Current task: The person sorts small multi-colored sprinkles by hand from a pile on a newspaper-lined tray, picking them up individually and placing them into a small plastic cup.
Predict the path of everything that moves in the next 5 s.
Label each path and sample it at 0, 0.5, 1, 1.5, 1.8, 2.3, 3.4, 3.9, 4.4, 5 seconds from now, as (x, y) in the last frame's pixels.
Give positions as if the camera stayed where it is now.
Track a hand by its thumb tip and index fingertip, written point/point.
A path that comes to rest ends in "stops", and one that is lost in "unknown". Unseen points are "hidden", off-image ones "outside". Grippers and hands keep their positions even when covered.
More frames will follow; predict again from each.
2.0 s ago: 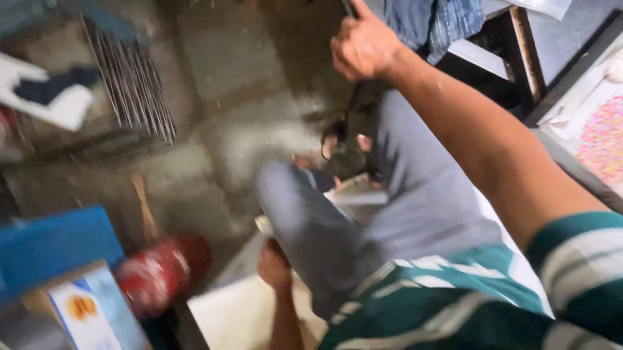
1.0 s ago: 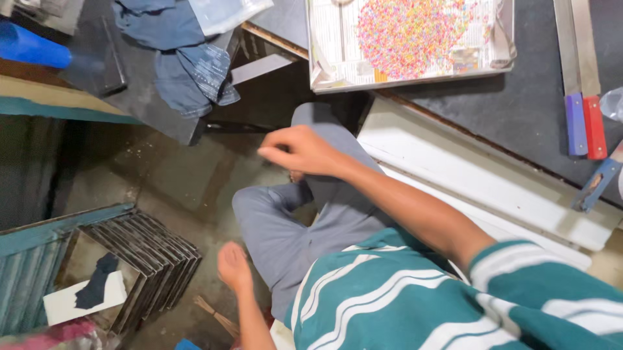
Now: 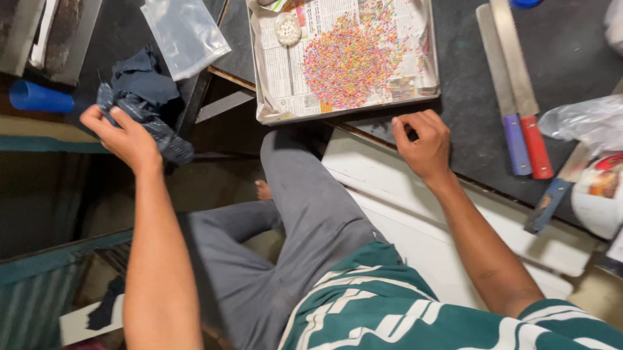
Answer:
dark blue patterned cloth: (144, 102) (181, 155) (222, 212) (275, 197) (257, 190) (256, 195) (291, 174) (277, 164) (301, 157) (312, 163)
right hand: (397, 119)/(400, 122) (368, 111)/(374, 114) (352, 94)/(362, 97) (361, 88)/(371, 85) (380, 94)/(388, 92) (387, 103)/(391, 106) (297, 129)/(301, 91) (304, 246)/(292, 193) (298, 254)/(284, 209) (309, 240)/(314, 197)

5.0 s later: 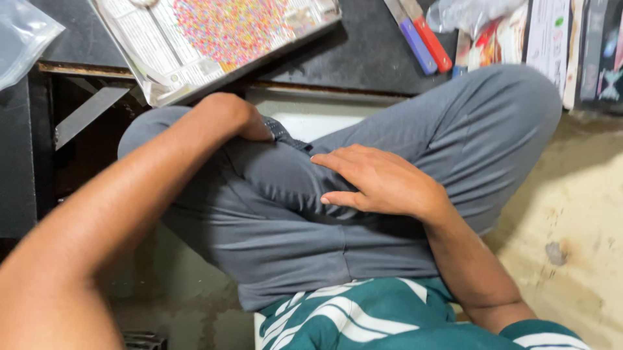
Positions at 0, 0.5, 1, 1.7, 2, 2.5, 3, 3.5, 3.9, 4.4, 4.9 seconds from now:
dark blue patterned cloth: (282, 134) (272, 123) stops
newspaper-lined metal tray: (219, 29) outside outside (279, 26) stops
pile of multi-colored sprinkles: (234, 24) outside (258, 15) (302, 38) stops
left hand: (272, 140)/(254, 126) (236, 18)/(223, 12) (245, 17)/(240, 8) (264, 0)/outside (270, 19)/(266, 11) (256, 40)/(260, 33) (262, 32)/(266, 26) (275, 37)/(276, 35) (283, 42)/(273, 39) (283, 45)/(281, 42) (287, 43)/(283, 38)
right hand: (326, 204)/(316, 159) (300, 89)/(285, 44) (303, 81)/(317, 75) (305, 55)/(311, 49) (294, 56)/(300, 48) (305, 27)/(305, 21) (300, 32)/(299, 24) (293, 44)/(294, 36) (295, 39)/(304, 33) (298, 45)/(305, 38) (300, 48)/(305, 39)

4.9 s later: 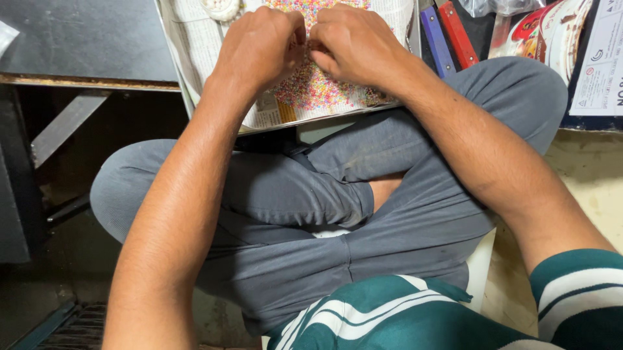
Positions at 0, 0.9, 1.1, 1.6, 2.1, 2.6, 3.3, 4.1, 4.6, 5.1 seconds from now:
clear plastic zip pouch: (6, 37) (6, 37) (6, 37) (6, 37) (6, 37) (6, 37) (6, 37) outside outside outside
left hand: (300, 50)/(295, 43) (267, 37)/(258, 21) (257, 41)/(249, 23) (266, 66)/(256, 48) (172, 49)/(163, 34) (182, 51)/(170, 31) (106, 8)/outside outside outside outside
right hand: (316, 57)/(323, 45) (323, 49)/(327, 41) (313, 110)/(318, 103) (295, 166)/(289, 133) (294, 179)/(277, 173) (254, 148)/(244, 160) (263, 217)/(244, 190) (253, 156)/(246, 155) (232, 132)/(230, 141) (366, 175)/(358, 153)

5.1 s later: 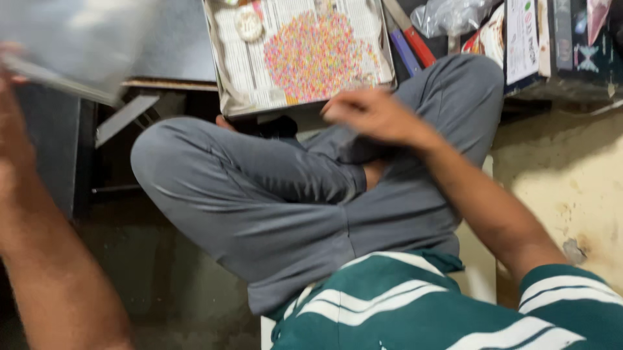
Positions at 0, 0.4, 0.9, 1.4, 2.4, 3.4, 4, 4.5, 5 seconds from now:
clear plastic zip pouch: (78, 44) (327, 182) (334, 186) (326, 185) (350, 185) (305, 130) (301, 162) (330, 166) (330, 166)
pile of multi-colored sprinkles: (311, 55) (311, 55) (311, 55) (311, 55) (311, 55) (311, 55) (311, 55) (311, 55) (281, 66)
left hand: (15, 77)/(24, 68) (318, 137)/(335, 111) (342, 152)/(339, 107) (359, 195)/(367, 146) (350, 181)/(341, 144) (278, 63)/(271, 59) (274, 72)/(265, 65) (260, 54)/(252, 47) (242, 65)/(226, 30)
right hand: (335, 113)/(330, 110) (516, 68)/(506, 76) (506, 106)/(503, 92) (447, 164)/(428, 161) (444, 161)/(434, 161) (300, 30)/(303, 34) (302, 156)/(300, 155) (282, 72)/(282, 77) (286, 76)/(277, 52)

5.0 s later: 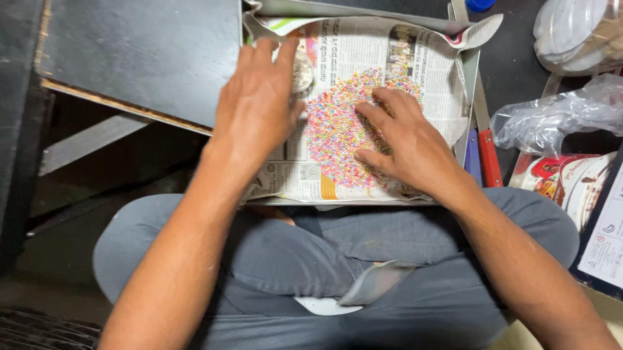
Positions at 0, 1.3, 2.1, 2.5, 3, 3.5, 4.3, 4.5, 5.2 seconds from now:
pile of multi-colored sprinkles: (358, 128) (342, 133) (347, 145) stops
left hand: (299, 105)/(292, 41) (274, 94)/(283, 58) (306, 98)/(309, 76) (315, 93)/(318, 85) (325, 84)/(326, 83) (324, 84)/(334, 77) (326, 84)/(324, 81) (328, 88)/(325, 82) (327, 89)/(326, 89)
right hand: (361, 153)/(362, 109) (339, 149)/(341, 103) (363, 82)/(359, 74) (352, 85)/(347, 77) (353, 89)/(356, 84) (372, 63)/(368, 68) (367, 72)/(361, 66) (364, 72)/(357, 67) (360, 75)/(355, 69)

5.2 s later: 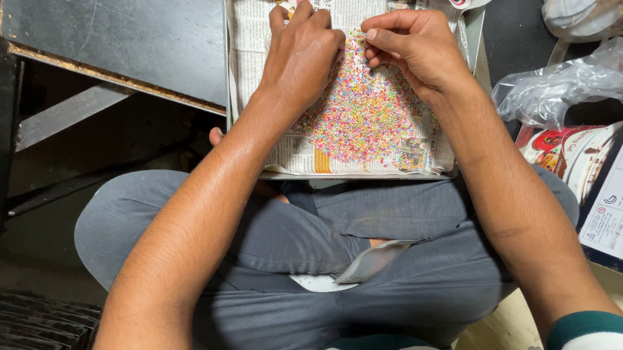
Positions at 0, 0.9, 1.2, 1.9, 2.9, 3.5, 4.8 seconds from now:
left hand: (336, 50)/(334, 50) (321, 35)/(321, 29) (319, 42)/(319, 38) (317, 38)/(321, 29) (299, 23)/(283, 17) (269, 28)/(284, 21) (295, 16)/(301, 5)
right hand: (370, 33)/(365, 28) (348, 51)/(347, 43) (348, 53)/(348, 45) (371, 40)/(371, 33) (356, 54)/(352, 47) (368, 50)/(362, 41) (349, 60)/(346, 51)

